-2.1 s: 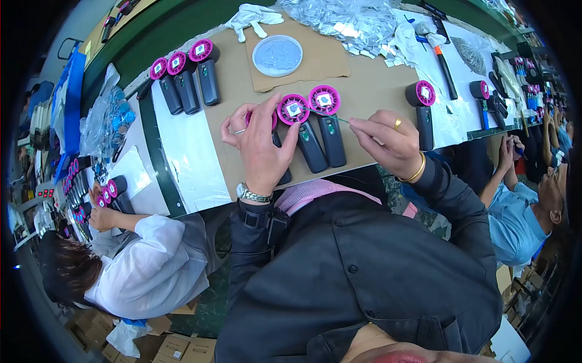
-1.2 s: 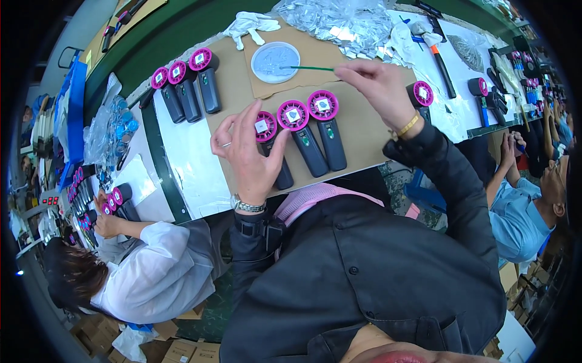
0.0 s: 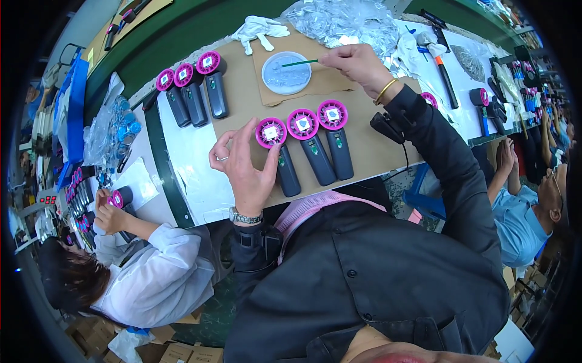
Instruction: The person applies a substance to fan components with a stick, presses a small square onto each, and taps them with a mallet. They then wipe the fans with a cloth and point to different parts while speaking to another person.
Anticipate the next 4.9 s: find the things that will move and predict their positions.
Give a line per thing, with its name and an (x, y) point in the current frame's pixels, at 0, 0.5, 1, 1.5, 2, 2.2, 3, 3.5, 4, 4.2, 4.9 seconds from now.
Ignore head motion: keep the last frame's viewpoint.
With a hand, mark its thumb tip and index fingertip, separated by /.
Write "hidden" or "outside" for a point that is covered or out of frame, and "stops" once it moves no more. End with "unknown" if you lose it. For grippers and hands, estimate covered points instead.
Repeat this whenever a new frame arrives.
thin green stick: (300, 63) (315, 58) (313, 91) (300, 136) (294, 141) (297, 143) (300, 126) (311, 67) (321, 75) stops
left hand: (277, 148)/(258, 121) (278, 149)/(256, 123) (277, 150)/(255, 122) (276, 149)/(253, 121) (276, 149)/(253, 121) (276, 149)/(252, 120) (275, 149)/(251, 121) (272, 149)/(240, 125) (274, 167)/(241, 151) (285, 172)/(254, 156) (299, 166)/(265, 146)
right hand: (322, 58)/(321, 59) (341, 61)/(339, 65) (350, 92)/(341, 95) (328, 142)/(320, 130) (341, 164)/(315, 151) (341, 167)/(318, 154) (329, 136)/(325, 125) (337, 78)/(330, 69) (360, 115)/(364, 104) (355, 145)/(363, 135) (338, 158)/(346, 143)

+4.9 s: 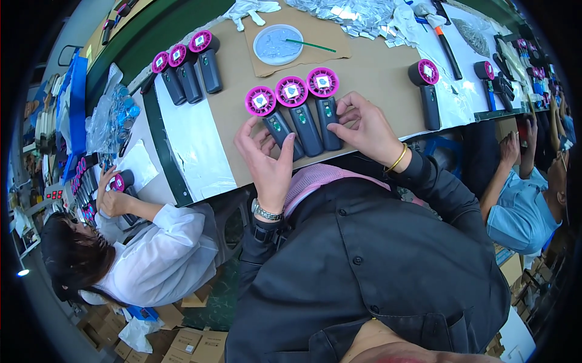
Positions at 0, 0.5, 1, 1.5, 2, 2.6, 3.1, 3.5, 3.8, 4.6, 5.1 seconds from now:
thin green stick: (311, 44) (311, 44) (311, 44) (311, 44) (311, 44) (311, 44) (311, 44) (311, 44) (311, 44) (302, 33) (293, 30)
black and pink handheld fan: (275, 123) (224, 147) (171, 165) stops
black and pink handheld fan: (300, 115) (247, 137) (192, 160) (189, 166) stops
black and pink handheld fan: (326, 108) (268, 126) (198, 142) (196, 146) stops
black and pink handheld fan: (427, 92) (427, 92) (427, 92) (427, 92) (425, 91) (405, 97) (328, 97) (306, 106) (310, 115) (303, 113) (303, 113)
small white square chip: (428, 71) (428, 71) (428, 71) (428, 71) (424, 72) (372, 72) (312, 80) (288, 93) (293, 96) (303, 104) (299, 99)
left hand: (292, 136)/(257, 118) (244, 157)/(209, 144) (186, 171)/(157, 165) (176, 179)/(172, 174) (204, 153)/(200, 141) (305, 106)/(299, 87) (294, 102)/(281, 81) (287, 104)/(271, 87) (298, 102)/(280, 85) (303, 111)/(302, 95) (299, 113)/(301, 102)
right hand: (333, 128)/(341, 112) (280, 141)/(283, 127) (210, 154)/(207, 140) (372, 115)/(384, 117) (412, 102)/(443, 84) (420, 106)/(409, 82) (329, 119)/(349, 71) (312, 129)/(321, 83) (336, 86)/(338, 57) (320, 36)/(323, 34) (309, 31)/(312, 27)

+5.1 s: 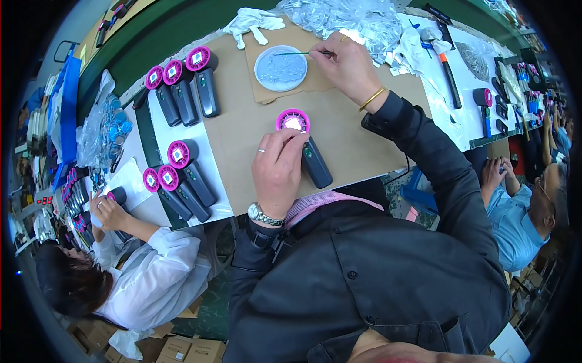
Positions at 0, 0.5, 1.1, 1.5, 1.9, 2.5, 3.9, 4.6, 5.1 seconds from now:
thin green stick: (296, 53) (294, 59) (291, 58) (289, 48) (309, 59) (313, 49) (315, 134) (325, 134) (325, 141)
right hand: (313, 54)/(316, 50) (315, 58)/(317, 56) (309, 56)/(313, 60) (316, 48)/(315, 52) (333, 60)/(332, 64) (345, 54)/(338, 57) (351, 147)/(338, 140) (363, 141)/(354, 134) (367, 157)/(353, 147)

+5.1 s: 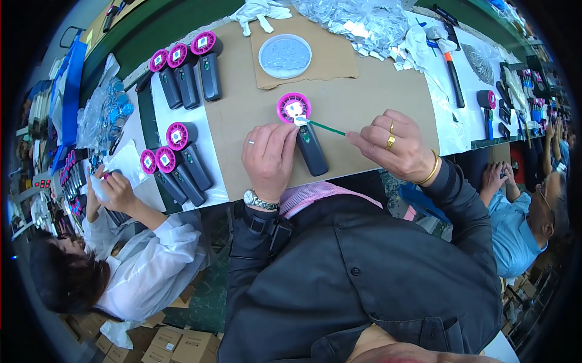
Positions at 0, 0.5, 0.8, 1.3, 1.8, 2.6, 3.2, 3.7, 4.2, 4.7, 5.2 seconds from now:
thin green stick: (327, 128) (333, 128) (327, 73) (308, 66) stops
black and pink handheld fan: (305, 133) (305, 133) (305, 133) (305, 133) (305, 133) (306, 142) (316, 140) stops
small white square chip: (300, 120) (301, 119) (300, 121) (300, 121) (300, 121) (302, 128) (317, 127) stops
left hand: (294, 131)/(291, 126) (296, 132)/(291, 128) (303, 136)/(288, 123) (308, 132)/(262, 95) (306, 127)/(254, 93) (315, 129)/(265, 93) (332, 126)/(279, 87) (333, 125)/(282, 86) (332, 125)/(282, 87) (331, 125)/(280, 86) (329, 125)/(276, 86)
right hand: (369, 147)/(355, 135) (368, 136)/(362, 129) (357, 86)/(354, 78) (370, 48)/(370, 41) (390, 60)/(388, 54) (347, 92)/(343, 86) (311, 107)/(308, 103) (311, 109)/(310, 103) (312, 107)/(321, 99) (311, 113)/(323, 105) (307, 110)/(317, 102)

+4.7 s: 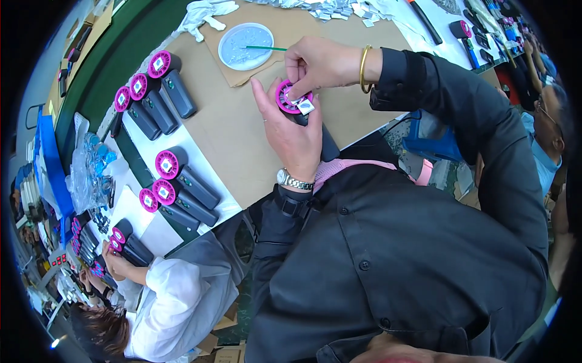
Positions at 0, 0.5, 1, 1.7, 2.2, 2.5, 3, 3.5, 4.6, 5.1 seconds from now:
cloth-wrapped mallet with orange and black handle: (416, 5) (416, 5) (411, 2) (402, 74) (365, 99) (385, 100) (366, 96) (364, 94) (385, 85) (425, 21)
left hand: (317, 99)/(251, 78) (315, 100)/(247, 80) (319, 111)/(254, 84) (316, 108)/(253, 74) (319, 105)/(251, 76) (318, 105)/(251, 76) (319, 103)/(250, 76) (317, 108)/(255, 75) (316, 106)/(254, 73) (312, 105)/(244, 89)
right hand: (292, 95)/(302, 83) (287, 93)/(295, 81) (411, 17)/(418, 11) (428, 93)/(413, 62) (407, 109)/(379, 95) (419, 109)/(399, 92) (412, 104)/(384, 91) (415, 103)/(387, 86) (419, 101)/(400, 79) (430, 42)/(438, 23)

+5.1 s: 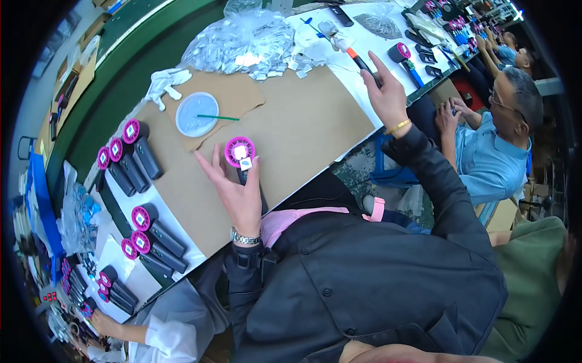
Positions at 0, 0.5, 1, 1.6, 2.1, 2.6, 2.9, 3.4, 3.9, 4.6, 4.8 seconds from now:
thin green stick: (218, 117) (218, 117) (218, 117) (218, 117) (218, 117) (218, 117) (218, 117) (218, 117) (215, 114) (215, 106) (215, 105)
black and pink handheld fan: (247, 176) (251, 173) (252, 173) (258, 174) (260, 174) (261, 173) (261, 174) (262, 172) (252, 172) stops
small white square chip: (246, 163) (250, 160) (250, 159) (241, 156) (239, 156) (242, 156) (242, 155) (243, 154) (236, 157) stops
left hand: (256, 160)/(198, 151) (245, 175)/(200, 147) (241, 170)/(202, 135) (249, 170)/(209, 139) (253, 169)/(204, 142) (253, 169)/(205, 143) (254, 170)/(207, 141) (254, 166)/(205, 142) (248, 167)/(199, 143) unknown
right hand: (364, 75)/(370, 53) (355, 63)/(359, 47) (264, 163)/(264, 155) (256, 155)/(247, 150) (250, 155)/(242, 147) (254, 160)/(243, 148) (255, 174)/(248, 155) (247, 141)/(245, 127) (230, 116)/(233, 104) (230, 99)/(236, 96) (230, 98)/(236, 98)

